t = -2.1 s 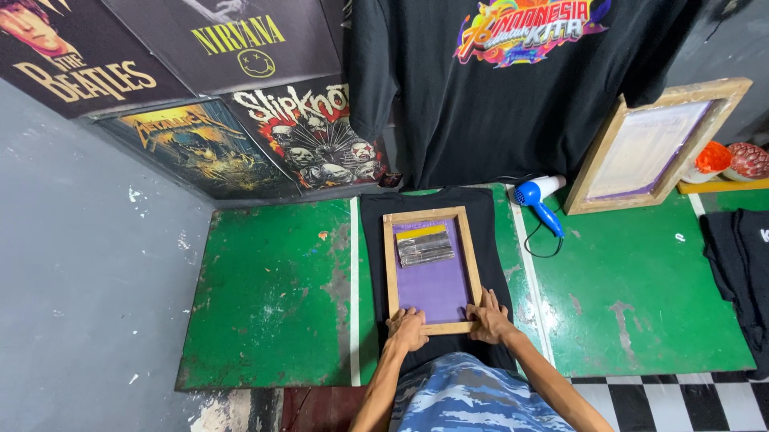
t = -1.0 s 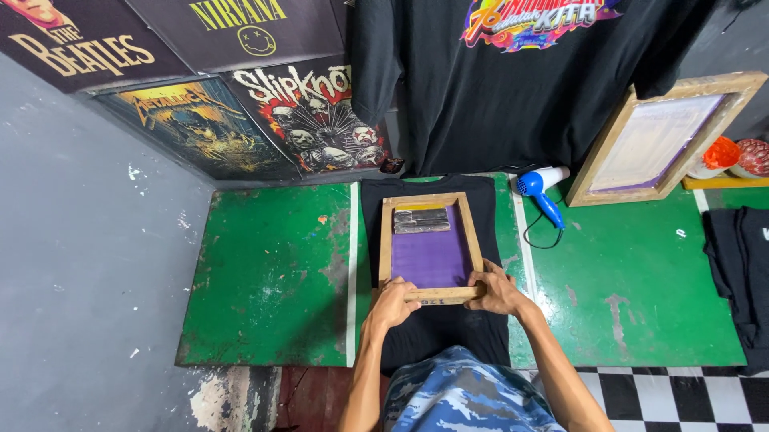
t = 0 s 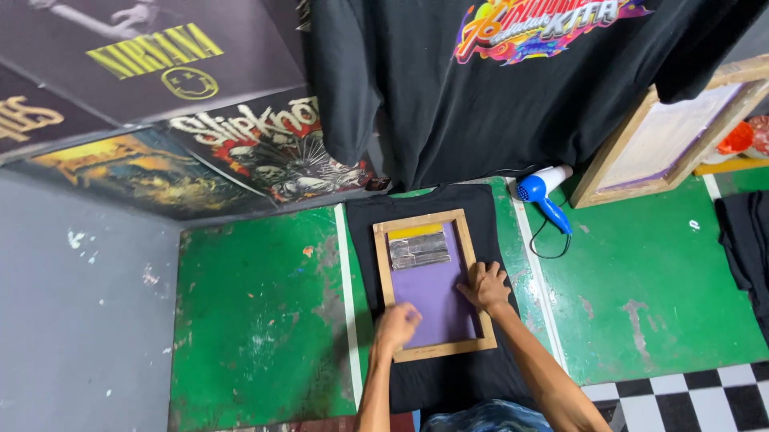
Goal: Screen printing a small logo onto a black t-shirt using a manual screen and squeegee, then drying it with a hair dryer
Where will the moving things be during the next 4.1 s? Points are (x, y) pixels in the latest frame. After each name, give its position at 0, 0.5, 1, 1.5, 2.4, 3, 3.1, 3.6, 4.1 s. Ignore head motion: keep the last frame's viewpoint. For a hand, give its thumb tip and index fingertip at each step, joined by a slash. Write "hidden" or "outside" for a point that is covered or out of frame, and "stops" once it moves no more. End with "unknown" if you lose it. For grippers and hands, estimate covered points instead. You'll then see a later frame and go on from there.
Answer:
wooden screen frame with purple mesh and squeegee: (433, 284) (438, 289) (546, 304) (649, 296) (659, 280) stops
blue and white hair dryer: (540, 193) (540, 193) (540, 193) (540, 193) (540, 193) (540, 193) (534, 194) (519, 250) (524, 342)
left hand: (419, 317)/(418, 316) (394, 289)/(383, 285) (493, 305)/(475, 301) (599, 291)/(575, 282) (607, 269)/(589, 266) (523, 272)/(520, 278) (511, 279)/(509, 280) (507, 286)/(502, 281) (544, 367)/(494, 326)
right hand: (458, 287)/(477, 271) (473, 279)/(481, 267) (588, 294)/(597, 287) (689, 296)/(700, 289) (658, 281)/(662, 267) (536, 221)/(553, 202) (529, 225)/(547, 208) (523, 277)/(525, 259) (542, 362)/(538, 350)

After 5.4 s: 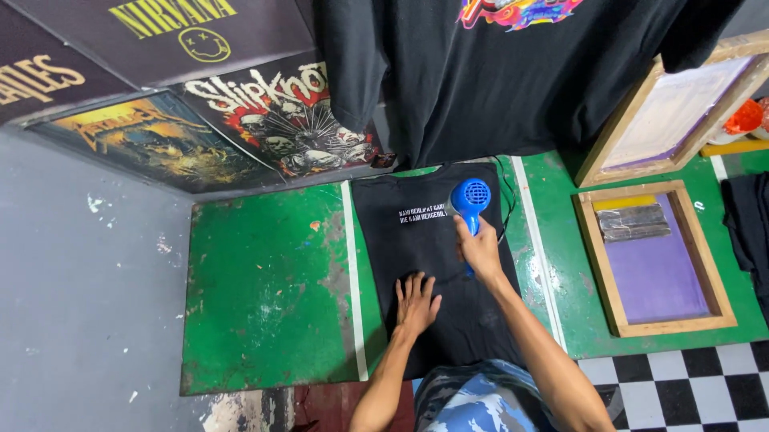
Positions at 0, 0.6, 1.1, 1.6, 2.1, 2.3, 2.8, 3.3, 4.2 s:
blue and white hair dryer: (471, 205) (435, 211) (443, 284) (420, 226) (421, 212) (427, 222) (425, 217) (456, 281) (470, 283)
left hand: (440, 297)/(432, 277) (433, 257)/(427, 236) (420, 241)/(407, 219) (408, 255)/(407, 247) (437, 257)/(426, 235) (426, 250)/(418, 228) (430, 249)/(435, 229) (415, 234)/(403, 214) (429, 235)/(418, 213)
right hand: (456, 216)/(465, 232) (423, 220)/(425, 236) (434, 303)/(438, 306) (408, 244)/(409, 251) (409, 227)/(414, 241) (419, 240)/(424, 251) (417, 237)/(417, 240) (448, 301)/(454, 308) (464, 301)/(466, 310)

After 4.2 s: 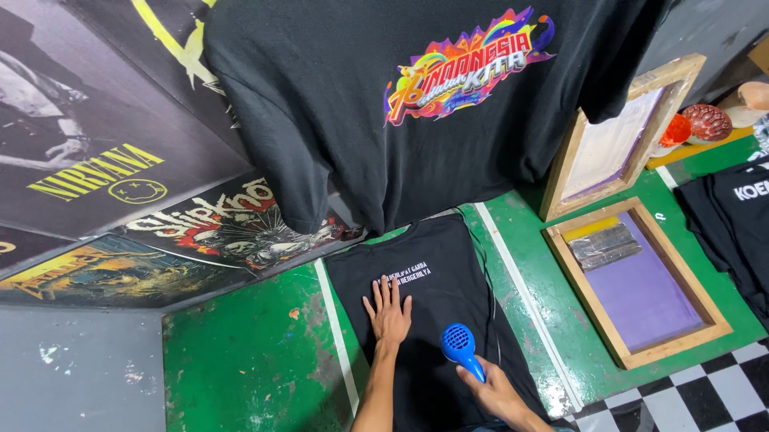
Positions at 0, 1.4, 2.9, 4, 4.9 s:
blue and white hair dryer: (460, 347) (425, 260) (448, 317) (430, 270) (431, 259)
left hand: (410, 298)/(394, 277) (455, 315)/(446, 287) (428, 306)/(418, 284) (458, 317)/(454, 294) (462, 321)/(453, 290)
right hand: (458, 367)/(463, 376) (430, 298)/(432, 304) (446, 340)/(442, 337) (425, 293)/(427, 297) (424, 282)/(425, 286)

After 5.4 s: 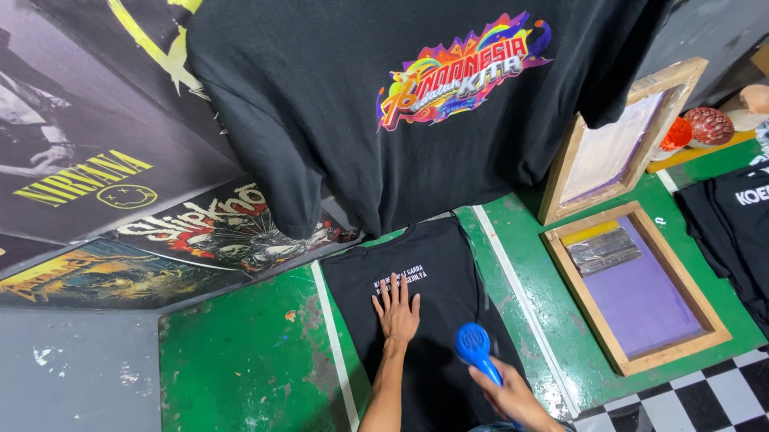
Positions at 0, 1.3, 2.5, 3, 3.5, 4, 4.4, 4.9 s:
blue and white hair dryer: (475, 348) (415, 276) (414, 289) (426, 315) (419, 317) (387, 286) (371, 259) (436, 360)
left hand: (418, 295)/(403, 276) (457, 330)/(445, 297) (421, 313)/(416, 293) (422, 319)/(402, 287) (417, 314)/(404, 288) (416, 320)/(399, 299) (409, 318)/(394, 295) (395, 311)/(373, 293)
right hand: (470, 370)/(469, 369) (407, 298)/(409, 303) (408, 311)/(404, 307) (420, 337)/(421, 341) (413, 341)/(411, 338) (381, 309)/(385, 312) (363, 281)/(371, 290) (431, 380)/(437, 386)

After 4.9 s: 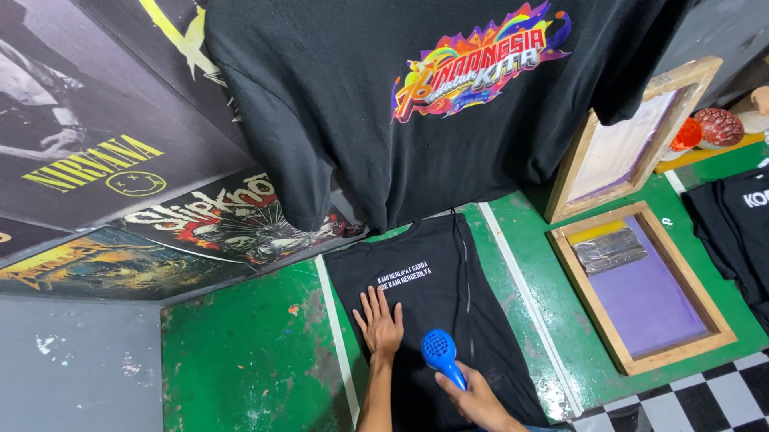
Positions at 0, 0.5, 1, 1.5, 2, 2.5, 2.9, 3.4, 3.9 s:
blue and white hair dryer: (441, 354) (370, 260) (453, 354) (378, 263) (455, 351) (400, 260) (458, 339) (413, 247) (449, 293)
left hand: (400, 305)/(378, 287) (416, 317)/(407, 295) (404, 304)/(381, 285) (420, 314)/(408, 288) (400, 295)/(379, 277) (428, 308)/(423, 288) (409, 292)/(391, 272) (447, 319)/(431, 286) (425, 292)/(412, 270)
right hand: (436, 374)/(442, 380) (365, 281)/(377, 290) (449, 376)/(447, 374) (374, 284)/(385, 294) (452, 371)/(452, 374) (393, 284)/(403, 294) (453, 361)/(455, 360) (408, 268)/(407, 269) (442, 313)/(440, 316)

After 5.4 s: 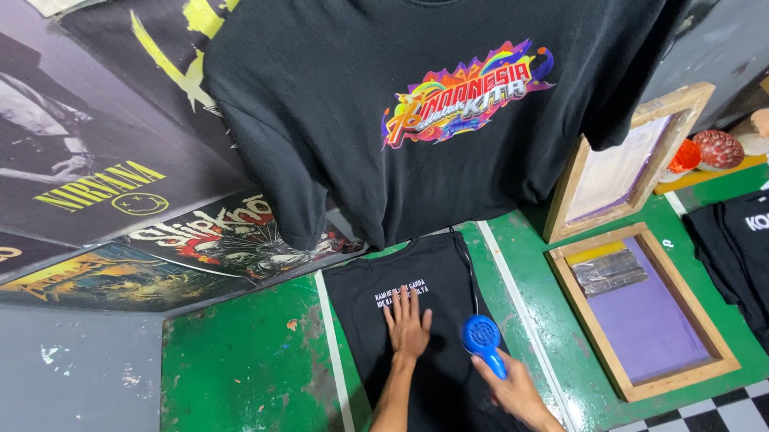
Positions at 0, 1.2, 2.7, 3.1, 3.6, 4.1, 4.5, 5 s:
blue and white hair dryer: (483, 340) (445, 296) (454, 319) (455, 330) (425, 280) (463, 337) (425, 258) (475, 366)
left hand: (430, 310)/(413, 288) (459, 332)/(441, 305) (429, 311)/(416, 289) (436, 310)/(422, 289) (447, 324)/(441, 298) (437, 312)/(424, 289) (452, 323)/(442, 297) (424, 303)/(411, 280)
right hand: (473, 360)/(473, 359) (439, 313)/(436, 315) (448, 340)/(449, 346) (450, 350)/(452, 354) (419, 302)/(422, 312) (457, 357)/(458, 362) (420, 279)/(426, 288) (471, 386)/(483, 400)

